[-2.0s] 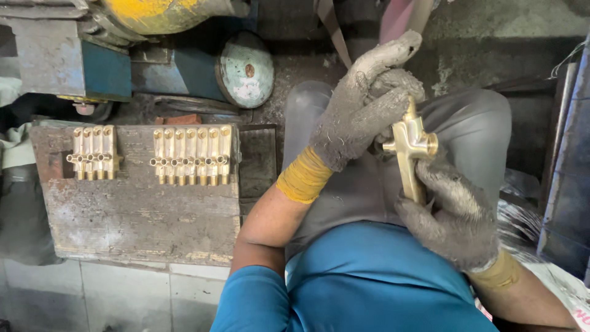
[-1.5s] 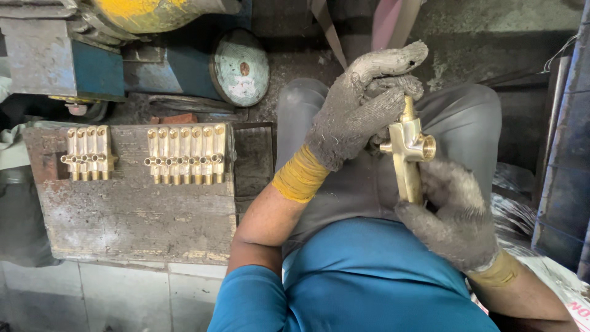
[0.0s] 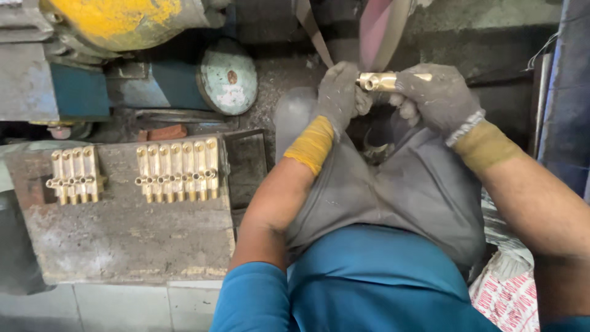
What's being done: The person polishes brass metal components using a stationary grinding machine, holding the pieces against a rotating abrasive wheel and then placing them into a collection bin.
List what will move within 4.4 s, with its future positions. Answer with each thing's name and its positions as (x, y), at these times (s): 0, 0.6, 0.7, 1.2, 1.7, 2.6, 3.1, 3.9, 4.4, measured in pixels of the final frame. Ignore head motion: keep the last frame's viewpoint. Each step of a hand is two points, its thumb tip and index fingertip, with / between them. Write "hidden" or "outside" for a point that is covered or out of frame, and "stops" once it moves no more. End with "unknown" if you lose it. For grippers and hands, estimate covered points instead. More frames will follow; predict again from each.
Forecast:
brass tap body: (383, 82) (408, 168) (423, 155) (373, 122) (362, 89) (353, 82) (356, 85) (361, 82) (354, 85)
left hand: (355, 65)/(357, 73) (398, 115)/(407, 66) (380, 102)/(374, 59) (341, 126)/(356, 122) (336, 84)/(335, 91) (337, 64)/(339, 81) (340, 71)/(340, 80) (346, 68)/(350, 78) (331, 61)/(339, 78)
right hand: (397, 89)/(395, 92) (410, 168)/(391, 146) (426, 176)/(410, 143) (387, 152)/(376, 113) (392, 81)/(380, 82) (377, 75)/(373, 84) (385, 75)/(376, 86) (381, 73)/(375, 84) (379, 76)/(375, 84)

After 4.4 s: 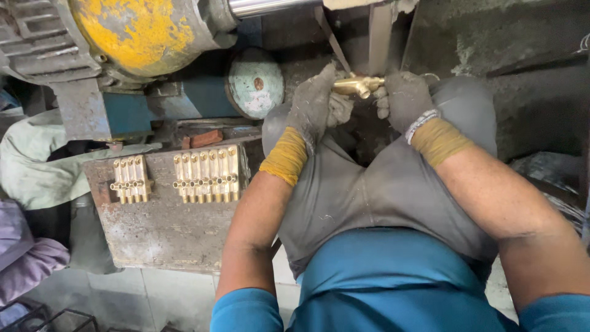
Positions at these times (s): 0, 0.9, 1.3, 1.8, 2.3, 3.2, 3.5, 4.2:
brass tap body: (358, 86) (347, 87) (355, 83) (368, 82) (400, 143) (392, 79) (392, 77) (380, 79)
left hand: (328, 66)/(339, 81) (320, 73)/(336, 86) (329, 68)/(343, 80) (343, 64)/(352, 85) (365, 166)/(371, 156) (357, 54)/(384, 69) (358, 56)/(385, 66) (358, 67)/(377, 72)
right hand: (387, 74)/(383, 82) (374, 96)/(368, 99) (386, 72)/(384, 78) (390, 81)/(384, 85) (390, 156)/(386, 130) (387, 87)/(393, 82) (386, 84)/(392, 74) (372, 85)/(379, 84)

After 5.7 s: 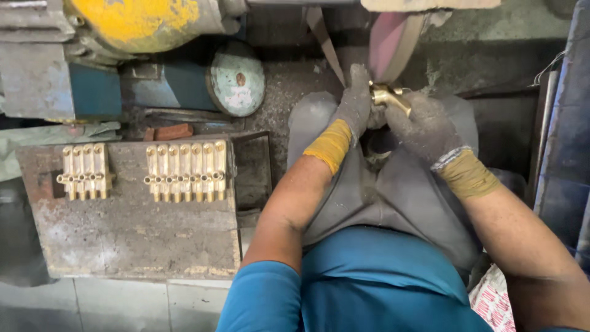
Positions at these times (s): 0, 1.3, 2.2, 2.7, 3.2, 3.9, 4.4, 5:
brass tap body: (388, 96) (380, 99) (383, 129) (365, 88) (363, 86) (396, 121) (417, 154) (393, 88)
left hand: (356, 62)/(382, 86) (352, 76)/(370, 95) (351, 120)/(355, 101) (351, 70)/(352, 64) (348, 72)/(351, 75) (371, 111)/(371, 113) (376, 157)/(378, 117) (359, 53)/(389, 75)
right hand: (392, 114)/(392, 104) (384, 106)/(388, 103) (417, 105)/(402, 94) (378, 87)/(378, 76) (372, 90)/(375, 74) (414, 102)/(410, 95) (467, 122)/(458, 107) (401, 98)/(403, 94)

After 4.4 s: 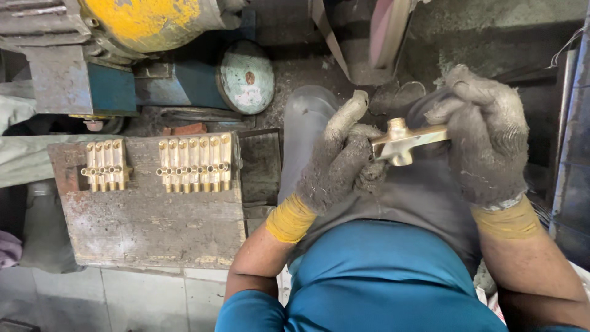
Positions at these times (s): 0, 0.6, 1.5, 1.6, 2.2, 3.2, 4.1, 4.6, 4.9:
brass tap body: (406, 142) (394, 83) (384, 73) (380, 71) (328, 148) (123, 161) (107, 169) stops
brass tap body: (165, 166) (165, 166) (165, 166) (165, 166) (165, 166) (165, 166) (165, 166) (187, 221) (252, 184)
left hand: (367, 147)/(369, 108) (362, 51)/(393, 72) (349, 54)/(375, 66) (354, 50)/(374, 70) (296, 149)/(295, 121) (126, 175)/(131, 168) (148, 180)/(138, 179) (222, 172)/(212, 164) (261, 150)/(254, 137)
right hand: (456, 110)/(447, 96) (402, 92)/(404, 89) (388, 78)/(392, 76) (387, 80)/(394, 81) (360, 154)/(350, 123) (360, 156)/(357, 133) (338, 172)/(338, 155) (372, 178)/(372, 153) (572, 136)/outside

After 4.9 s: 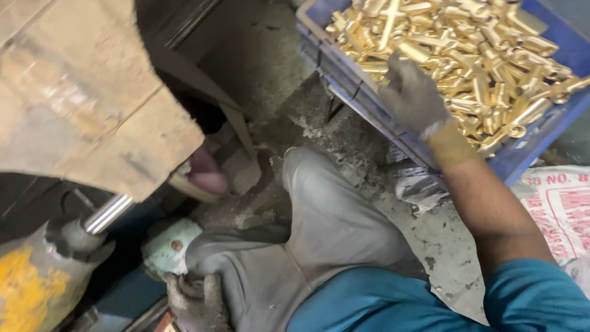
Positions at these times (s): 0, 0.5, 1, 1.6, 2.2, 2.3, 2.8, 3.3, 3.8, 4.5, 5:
brass tap body: (211, 295) (197, 243) (188, 242) (211, 222) (223, 194) (226, 188) (235, 168) (227, 162) (232, 161) (226, 199) (237, 175)
wide brass spout: hidden hidden hidden (448, 85) (269, 208) (249, 210) (249, 165) (239, 155) hidden hidden hidden
left hand: (195, 266)/(183, 260) (185, 231)/(174, 223) (190, 222)/(179, 212) (230, 224)/(226, 208) (285, 230)/(242, 195) (255, 226)/(226, 203) (222, 167)/(226, 164) (215, 155)/(220, 159) (210, 159)/(216, 161) (204, 206)/(194, 187) (228, 183)/(215, 162)
right hand: (379, 92)/(388, 65) (407, 91)/(390, 81) (462, 82)/(460, 77) (457, 87)/(458, 75) (283, 194)/(272, 183) (278, 205)/(263, 194) (247, 178)/(241, 168) (228, 161)/(231, 136) (255, 111)/(255, 102) (385, 88)/(394, 57) (251, 193)/(245, 188)

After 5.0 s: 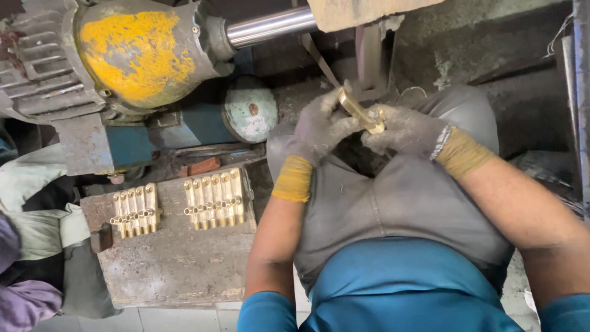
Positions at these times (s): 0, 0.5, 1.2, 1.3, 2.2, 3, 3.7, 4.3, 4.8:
brass tap body: (361, 113) (360, 87) (362, 87) (363, 87) (357, 89) (358, 86) (358, 126) (378, 95) (375, 91)
left hand: (359, 117)/(354, 87) (355, 84)/(355, 65) (362, 88)/(357, 67) (360, 92)/(355, 71) (349, 75)/(358, 98) (351, 81)/(358, 90) (347, 120)/(342, 101) (382, 124)/(371, 111) (383, 105)/(378, 102)
right hand: (367, 139)/(361, 131) (354, 125)/(354, 127) (358, 117)/(355, 109) (357, 114)/(355, 108) (355, 100)/(364, 112) (353, 117)/(362, 125) (380, 148)/(370, 149) (392, 61)/(390, 50) (387, 65)/(379, 76)

